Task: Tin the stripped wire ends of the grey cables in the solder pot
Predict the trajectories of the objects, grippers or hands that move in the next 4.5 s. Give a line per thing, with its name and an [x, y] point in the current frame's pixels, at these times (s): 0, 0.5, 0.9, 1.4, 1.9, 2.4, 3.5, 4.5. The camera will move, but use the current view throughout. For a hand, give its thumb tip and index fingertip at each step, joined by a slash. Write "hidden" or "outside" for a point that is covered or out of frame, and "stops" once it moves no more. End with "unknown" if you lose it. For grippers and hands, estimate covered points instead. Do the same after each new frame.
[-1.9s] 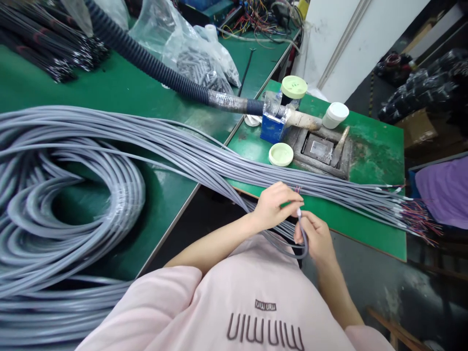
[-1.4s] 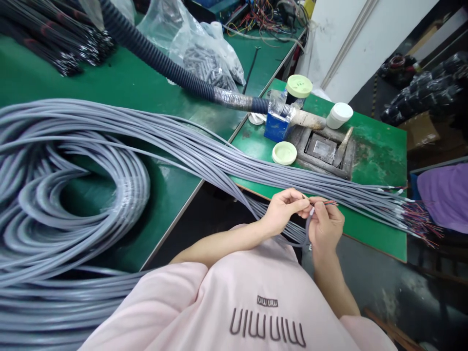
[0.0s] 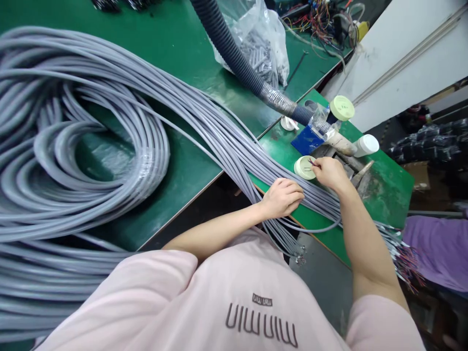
grey cable with stripped wire ends: [322, 230] [338, 228] [338, 224] [341, 224] [341, 228] [343, 242] [322, 236] [311, 268]
left hand: [301, 201]/[306, 199] [301, 202]/[305, 199] [303, 204]/[306, 199] [303, 203]/[306, 199] [303, 203]/[306, 199] [348, 226]/[348, 218] [332, 217]/[324, 208] [328, 251]/[325, 254]
right hand: [313, 167]/[313, 170] [346, 171]/[347, 176] [348, 176]/[349, 180] [351, 176]/[351, 180] [355, 175]/[360, 182] [345, 196]/[344, 201] [314, 242]/[304, 243] [335, 235]/[332, 233]

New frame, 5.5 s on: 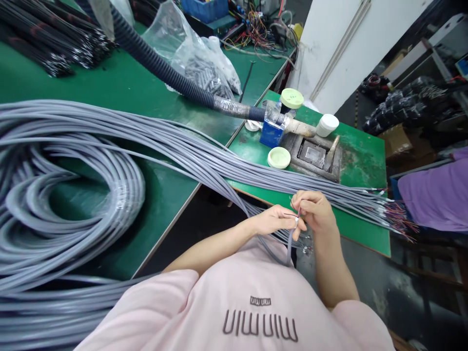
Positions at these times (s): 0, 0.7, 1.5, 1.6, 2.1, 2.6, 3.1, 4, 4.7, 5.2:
grey cable with stripped wire ends: [290, 246] [297, 228] [336, 226] [335, 206] [323, 183] [319, 181] [351, 170] [340, 165] [305, 230] [298, 225]
left hand: [297, 224]/[304, 231] [305, 211]/[303, 211] [293, 198]/[301, 192] [296, 251]/[306, 247] [294, 209]/[296, 209] [293, 210]/[296, 208] [292, 211]/[296, 210] [293, 210]/[296, 209] [297, 197]/[306, 203] [296, 204]/[299, 219]
right hand: [299, 203]/[297, 206] [307, 201]/[307, 198] [317, 171]/[310, 162] [320, 154]/[311, 150] [299, 136]/[294, 137] [293, 136]/[290, 138] [342, 134]/[336, 136] [336, 139]/[332, 140] [309, 224]/[300, 218] [297, 228]/[296, 233]

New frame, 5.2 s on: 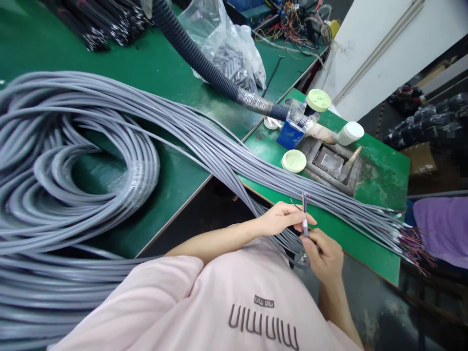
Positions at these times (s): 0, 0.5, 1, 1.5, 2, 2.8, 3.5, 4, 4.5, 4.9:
grey cable with stripped wire ends: [306, 237] [304, 247] [301, 251] [302, 250] [301, 273] [341, 236] hidden hidden hidden hidden
left hand: [308, 216]/[308, 231] [316, 223]/[308, 228] [314, 219]/[307, 229] [312, 222]/[308, 234] [311, 219]/[307, 230] [311, 227]/[311, 226] [309, 210]/[312, 216] [304, 204]/[301, 200] [301, 194]/[302, 191] [302, 192]/[300, 189]
right hand: [304, 240]/[302, 245] [303, 239]/[297, 246] [300, 239]/[297, 246] [300, 243]/[301, 254] [314, 259]/[308, 266] [411, 265]/[386, 245] [295, 252]/[289, 250] [305, 221]/[294, 234] [301, 220]/[292, 232] [298, 218]/[289, 230]

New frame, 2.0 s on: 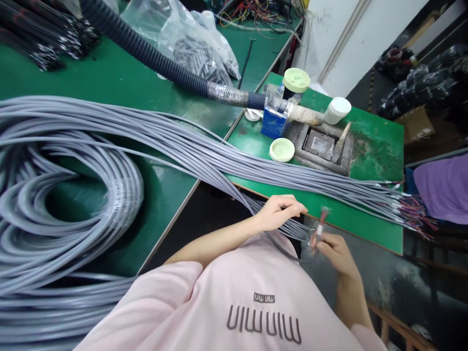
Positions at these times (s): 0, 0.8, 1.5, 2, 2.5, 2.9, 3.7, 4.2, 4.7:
grey cable with stripped wire ends: [306, 259] [338, 218] hidden hidden hidden hidden hidden hidden hidden
grey cable with stripped wire ends: hidden hidden [298, 222] [299, 230] [296, 231] [293, 230] [290, 230] [287, 210] [302, 233]
left hand: [304, 206]/[303, 218] [306, 214]/[307, 213] [299, 198]/[305, 203] [294, 193]/[292, 189] [289, 183]/[291, 180] [290, 181]/[289, 178] [288, 183]/[284, 179] [287, 180]/[284, 177] [298, 205]/[301, 202]
right hand: [316, 244]/[312, 251] [411, 234]/[384, 219] [294, 241]/[290, 240] [299, 209]/[291, 224] [296, 209]/[289, 222] [292, 207]/[285, 221] [288, 207]/[281, 219] [285, 207]/[280, 219] [300, 192]/[294, 207]

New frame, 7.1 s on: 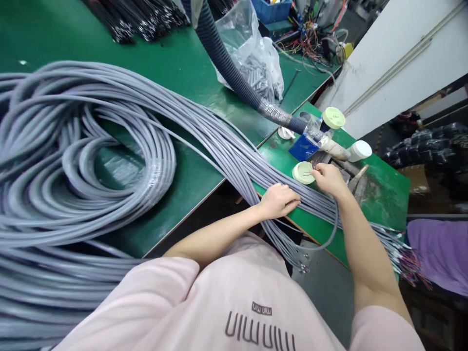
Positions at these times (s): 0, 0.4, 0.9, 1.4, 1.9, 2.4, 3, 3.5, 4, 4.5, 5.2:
grey cable with stripped wire ends: [331, 239] [330, 237] [346, 239] [343, 238] [343, 238] [342, 237] [324, 242] [318, 247] [317, 248] [314, 270] [315, 275]
left hand: [300, 203]/[300, 202] [300, 204]/[300, 201] [299, 203]/[299, 202] [298, 204]/[298, 202] [299, 203]/[298, 202] [299, 203]/[298, 202] [311, 209]/[309, 201] [312, 204]/[310, 202] [322, 220]/[320, 218] [329, 252]/[323, 254] [331, 259]/[322, 261]
right hand: [311, 171]/[315, 177] [307, 171]/[310, 176] [347, 174]/[353, 183] [345, 178]/[349, 186] [345, 179]/[349, 186] [345, 178]/[350, 185] [324, 198]/[321, 206] [314, 209]/[310, 208] [323, 223]/[326, 208] [334, 229]/[328, 226] [338, 243]/[335, 229]

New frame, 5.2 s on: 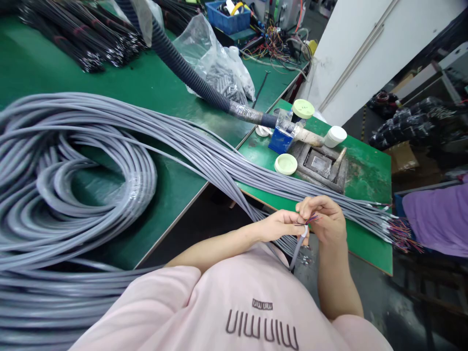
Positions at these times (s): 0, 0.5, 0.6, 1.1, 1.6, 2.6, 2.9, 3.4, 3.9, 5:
grey cable with stripped wire ends: [297, 252] [296, 251] [296, 251] [294, 251] [295, 244] [292, 241] [295, 234] [294, 227] [292, 227] [296, 227]
left hand: [308, 233]/[305, 239] [308, 233]/[305, 240] [306, 233]/[305, 241] [304, 231]/[302, 237] [302, 222]/[302, 226] [301, 223]/[299, 221] [303, 220]/[298, 215] [298, 208]/[292, 206] [295, 204]/[293, 204] [299, 206]/[291, 205]
right hand: [313, 218]/[310, 206] [312, 218]/[311, 208] [312, 216]/[310, 208] [309, 206]/[314, 203] [307, 212]/[300, 205] [337, 192]/[338, 200] [304, 202]/[303, 201] [311, 203]/[307, 202] [309, 209]/[307, 206] [306, 197]/[303, 198]

